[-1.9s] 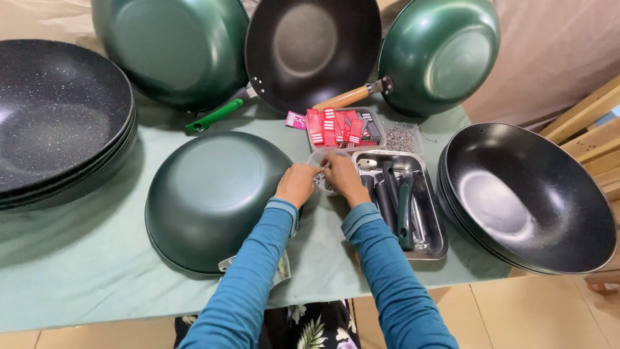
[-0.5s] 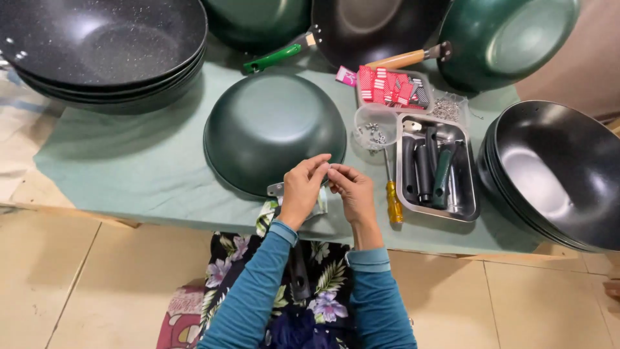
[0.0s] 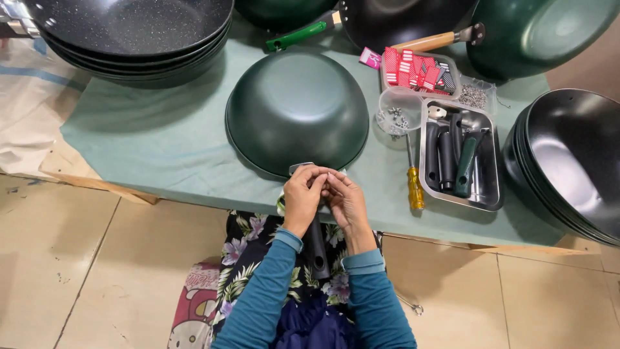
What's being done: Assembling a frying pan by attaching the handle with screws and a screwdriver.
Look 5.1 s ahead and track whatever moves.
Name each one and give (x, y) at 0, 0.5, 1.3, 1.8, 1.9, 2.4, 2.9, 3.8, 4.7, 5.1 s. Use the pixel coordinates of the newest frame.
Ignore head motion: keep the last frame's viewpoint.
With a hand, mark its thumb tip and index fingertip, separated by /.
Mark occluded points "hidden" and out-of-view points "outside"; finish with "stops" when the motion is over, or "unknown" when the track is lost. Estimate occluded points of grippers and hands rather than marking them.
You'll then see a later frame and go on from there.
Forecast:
small silver screw: (325, 174) (325, 176) (341, 184) (332, 201) (327, 202) (335, 200) (336, 200) hidden hidden hidden
left hand: (325, 176)/(327, 169) (278, 179)/(263, 177) (296, 173)/(267, 161) (292, 165)/(299, 179) (290, 165)/(298, 181) (297, 163)/(312, 186) (305, 168)/(306, 189) (304, 165)/(300, 186) stops
right hand: (328, 176)/(326, 170) (332, 178)/(330, 172) (343, 186)/(341, 178) (334, 200)/(329, 193) (330, 201)/(325, 195) (337, 201)/(332, 194) (339, 201)/(335, 194) (322, 166)/(325, 156) (336, 173)/(334, 162) (352, 182)/(349, 174)

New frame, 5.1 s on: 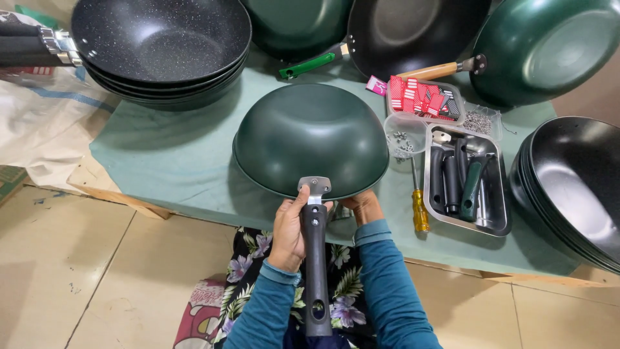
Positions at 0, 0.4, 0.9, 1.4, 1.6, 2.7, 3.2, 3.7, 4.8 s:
left hand: (305, 186)/(302, 203) (305, 186)/(302, 203) (300, 187)/(299, 200) (306, 191)/(308, 195) (308, 192)/(310, 193) (310, 190)/(310, 196) stops
right hand: (356, 205)/(353, 197) (330, 172)/(327, 167) (333, 182)/(328, 179) (365, 199)/(372, 175) (374, 204)/(382, 188) (348, 201)/(348, 191) (333, 193)/(330, 185) (329, 191)/(328, 184) (316, 193)/(328, 189)

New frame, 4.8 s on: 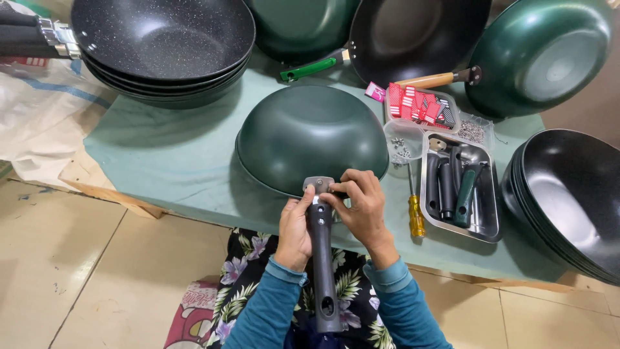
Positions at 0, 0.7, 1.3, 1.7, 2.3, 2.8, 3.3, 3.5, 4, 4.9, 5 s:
right hand: (321, 191)/(333, 187) (334, 190)/(334, 185) (361, 201)/(337, 183) (357, 204)/(333, 199) (354, 202)/(332, 202) (342, 194)/(332, 187) (329, 192)/(332, 191) (324, 193)/(333, 186) (330, 189)/(337, 193) (331, 185)/(332, 188) (331, 185)/(331, 188)

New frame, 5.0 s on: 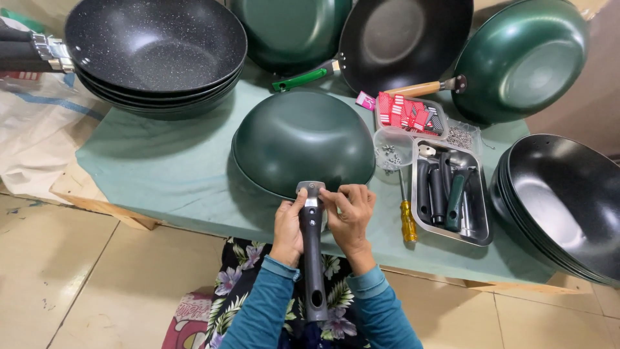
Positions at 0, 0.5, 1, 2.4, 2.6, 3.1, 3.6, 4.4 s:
left hand: (303, 193)/(302, 202) (302, 199)/(299, 209) (316, 214)/(288, 205) (378, 160)/(383, 156) (379, 159)/(382, 156) (378, 160)/(380, 157) (380, 159)/(382, 155) (372, 157)/(381, 146)
right hand: (323, 191)/(323, 194) (319, 199)/(320, 200) (324, 204)/(322, 206) (389, 156)/(385, 157) (389, 155)/(385, 156) (386, 152)/(387, 154) (388, 155)/(390, 154) (393, 143)/(398, 146)

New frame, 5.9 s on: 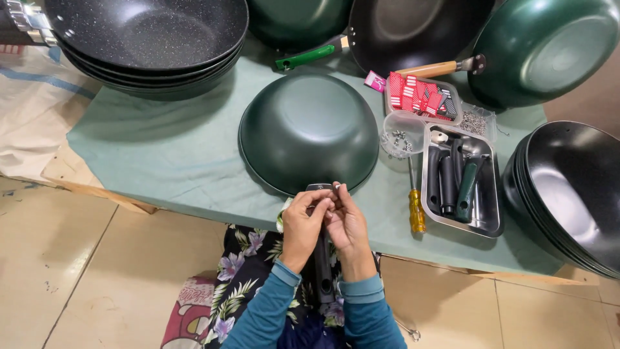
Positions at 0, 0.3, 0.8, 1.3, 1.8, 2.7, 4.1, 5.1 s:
small silver screw: (334, 189) (346, 193) (338, 197) (336, 199) (340, 199) hidden hidden hidden
left hand: (328, 200)/(329, 190) (298, 203)/(301, 200) (293, 200)/(281, 193) (292, 197)/(283, 192) (312, 185)/(288, 176) (318, 181)/(292, 172) (314, 185)/(288, 175) (314, 186)/(282, 173)
right hand: (343, 187)/(334, 184) (352, 192)/(348, 188) (341, 200)/(339, 195) (341, 200)/(339, 197) (342, 203)/(339, 200) (331, 199)/(333, 194) (330, 190)/(322, 182) (383, 199)/(378, 191)

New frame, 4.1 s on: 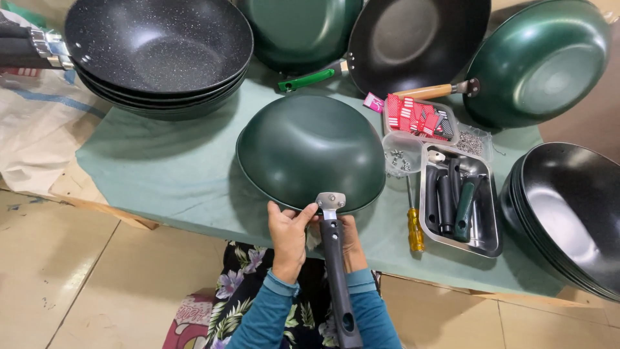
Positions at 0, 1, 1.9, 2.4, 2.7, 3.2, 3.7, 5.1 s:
left hand: (313, 206)/(287, 196) (313, 207)/(282, 194) (313, 197)/(285, 185) (315, 196)/(285, 186) (316, 193)/(290, 183) (317, 192)/(296, 184) (319, 191)/(296, 186) (316, 191)/(294, 181)
right hand: (329, 210)/(321, 202) (381, 221)/(376, 212) (324, 195)/(315, 200) (324, 195)/(319, 201) (320, 192)/(326, 198) (319, 193)/(326, 199) (318, 193)/(331, 193) (351, 192)/(327, 197)

